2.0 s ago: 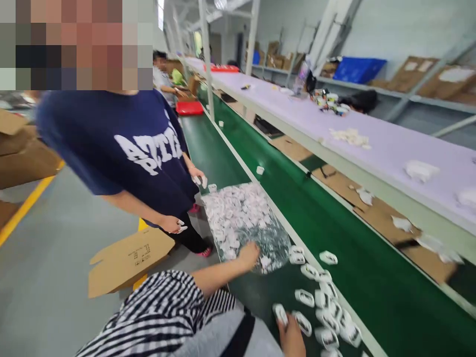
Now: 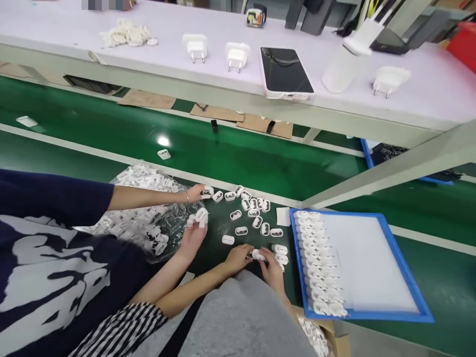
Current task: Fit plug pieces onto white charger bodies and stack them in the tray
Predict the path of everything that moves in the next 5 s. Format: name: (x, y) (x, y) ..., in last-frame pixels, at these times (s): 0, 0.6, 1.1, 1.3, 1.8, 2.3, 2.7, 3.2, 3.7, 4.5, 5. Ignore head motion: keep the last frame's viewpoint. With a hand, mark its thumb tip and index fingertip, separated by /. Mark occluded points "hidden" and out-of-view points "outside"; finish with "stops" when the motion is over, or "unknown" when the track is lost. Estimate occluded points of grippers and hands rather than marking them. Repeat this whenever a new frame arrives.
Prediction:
white charger: (228, 239) (228, 239) (228, 239) (228, 239) (228, 239) (235, 261) (232, 250) (245, 265) (254, 263) hidden hidden
row of white chargers: (280, 255) (280, 255) (280, 255) (280, 255) (280, 255) (280, 255) (280, 255) (280, 255) (280, 255) (279, 265) (282, 266)
left hand: (238, 235)/(245, 245) (251, 260)/(253, 250) (250, 262)/(249, 258) (249, 263)/(250, 257) (247, 259)/(250, 260) (226, 263)/(230, 252) (221, 263)/(228, 242) (237, 275)/(242, 256) (252, 273)/(253, 255) (274, 286)/(275, 258) (279, 282)/(276, 247)
right hand: (259, 257)/(257, 251) (255, 258)/(250, 252) (256, 257)/(252, 256) (256, 257)/(252, 256) (253, 260)/(250, 255) (237, 265)/(234, 261) (229, 257)/(231, 242) (243, 276)/(246, 253) (293, 285)/(289, 270) (291, 267)/(290, 258) (288, 248)/(280, 243)

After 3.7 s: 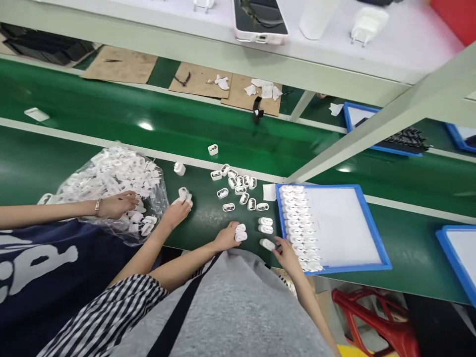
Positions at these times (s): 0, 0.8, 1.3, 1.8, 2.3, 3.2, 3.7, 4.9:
row of white chargers: (266, 227) (264, 234) (266, 234) (267, 234) (267, 234) (268, 230) (330, 224) (328, 201)
left hand: (239, 243)/(239, 227) (259, 251)/(261, 228) (264, 248)/(261, 219) (249, 231)/(252, 222) (261, 218)/(259, 212) (266, 248)/(261, 217) (322, 247)/(320, 204) (297, 206)/(299, 204)
right hand: (275, 248)/(273, 236) (275, 234)/(274, 227) (272, 218)/(264, 215) (279, 217)/(273, 214) (277, 216)/(271, 213) (276, 213)/(269, 209) (344, 204)/(333, 199) (312, 170)/(308, 163)

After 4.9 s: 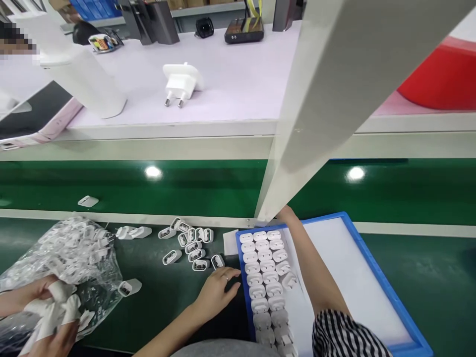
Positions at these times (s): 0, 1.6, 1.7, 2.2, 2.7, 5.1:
left hand: (236, 281)/(242, 274) (118, 316)/(137, 298) (118, 302)/(135, 285) unknown

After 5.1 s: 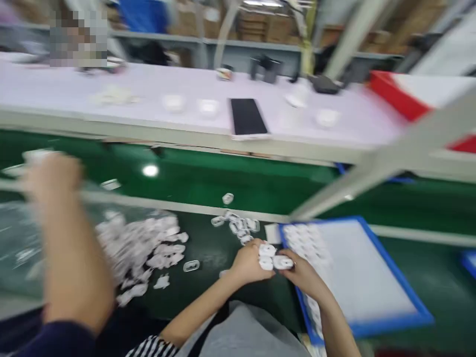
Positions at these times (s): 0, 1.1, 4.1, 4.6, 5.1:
handful of white chargers: (272, 259) (354, 289) hidden hidden hidden
white plug piece: hidden hidden (185, 242) (190, 238) (244, 256)
left hand: (273, 277)/(268, 254) (367, 284)/(363, 270) (183, 304)/(186, 307) unknown
right hand: (285, 274)/(275, 257) (347, 293)/(346, 279) (183, 245)/(183, 241) (186, 240)/(188, 241) (240, 263)/(239, 254)

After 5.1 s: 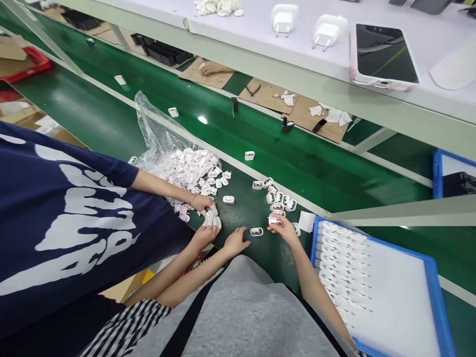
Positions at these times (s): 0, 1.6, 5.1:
white plug piece: (274, 219) (255, 232) hidden
left hand: (239, 238)/(240, 227) (254, 220)/(255, 216) (263, 227)/(265, 225)
right hand: (269, 222)/(269, 216) (258, 235)/(254, 228) unknown

